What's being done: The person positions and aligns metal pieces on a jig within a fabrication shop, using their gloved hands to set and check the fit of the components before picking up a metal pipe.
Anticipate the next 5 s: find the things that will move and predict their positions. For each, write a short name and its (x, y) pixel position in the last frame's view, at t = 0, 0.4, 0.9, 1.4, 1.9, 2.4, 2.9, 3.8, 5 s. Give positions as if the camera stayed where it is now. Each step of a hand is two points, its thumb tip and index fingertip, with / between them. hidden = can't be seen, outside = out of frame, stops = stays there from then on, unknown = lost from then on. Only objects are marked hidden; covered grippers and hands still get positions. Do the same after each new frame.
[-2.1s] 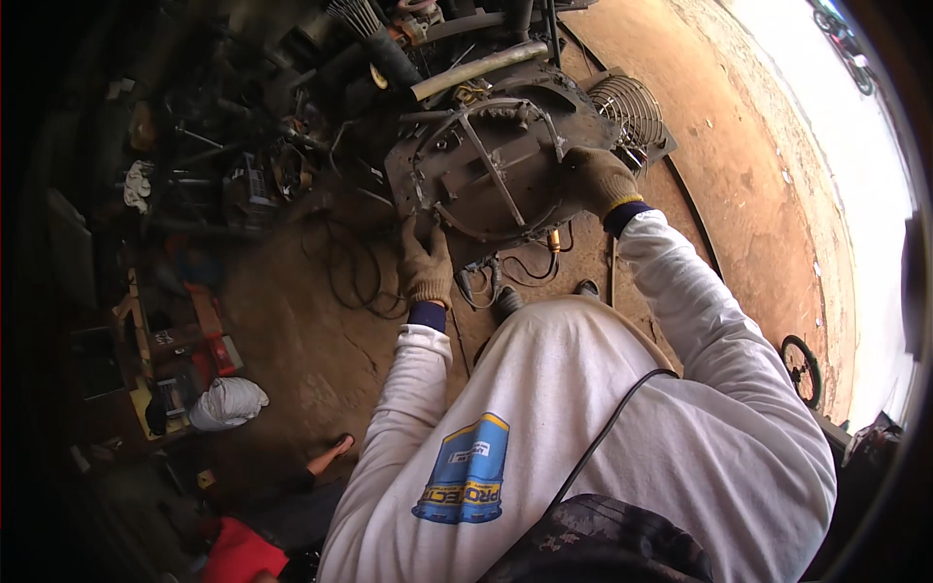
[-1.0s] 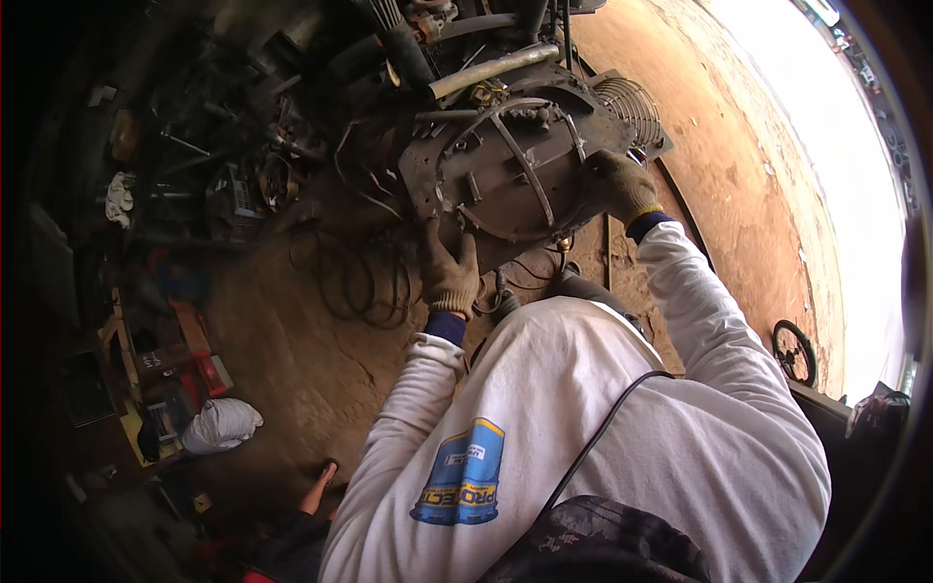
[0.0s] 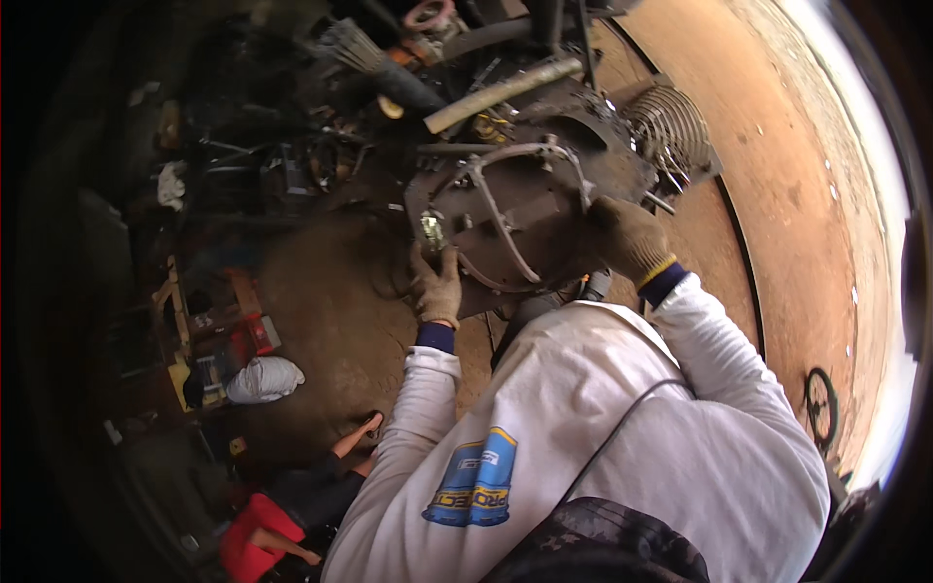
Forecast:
round metal frame with crossbar: (503, 214) (523, 216) (518, 214) (517, 215) (516, 216) (517, 215) (501, 216) stops

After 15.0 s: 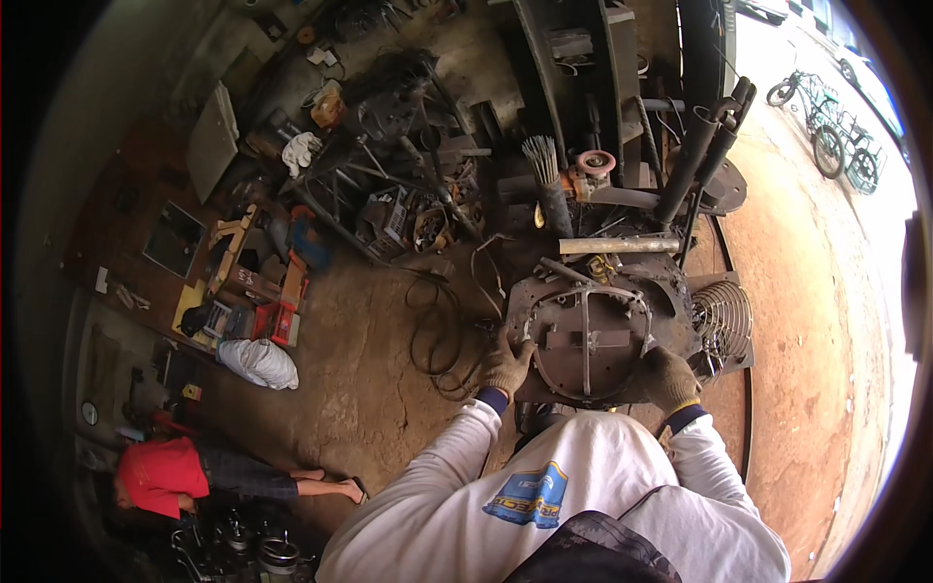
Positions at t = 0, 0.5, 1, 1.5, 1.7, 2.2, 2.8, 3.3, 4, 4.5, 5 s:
right hand: (640, 361)/(648, 363) (637, 364)/(645, 364) (641, 371)/(648, 369) (643, 371)/(649, 364) (646, 369)/(652, 364) (644, 366)/(654, 361) (554, 414)/(571, 394) (529, 433)/(544, 417) (514, 440)/(523, 425) (483, 420)/(489, 409) (446, 384)/(454, 375)

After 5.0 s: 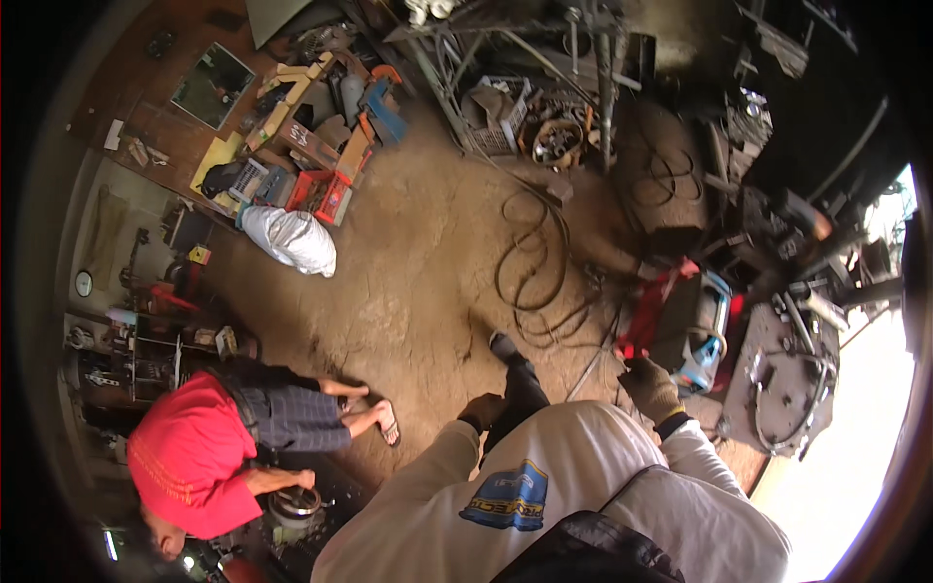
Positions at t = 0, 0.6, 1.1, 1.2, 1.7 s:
left hand: (510, 399)/(506, 409) (408, 316)/(412, 321) (396, 316)/(400, 323) (381, 298)/(382, 305) (372, 228)/(375, 230)
right hand: (622, 376)/(627, 363) (484, 254)/(499, 245) (425, 197)/(436, 193) (406, 176)/(416, 173) (398, 134)/(409, 132)

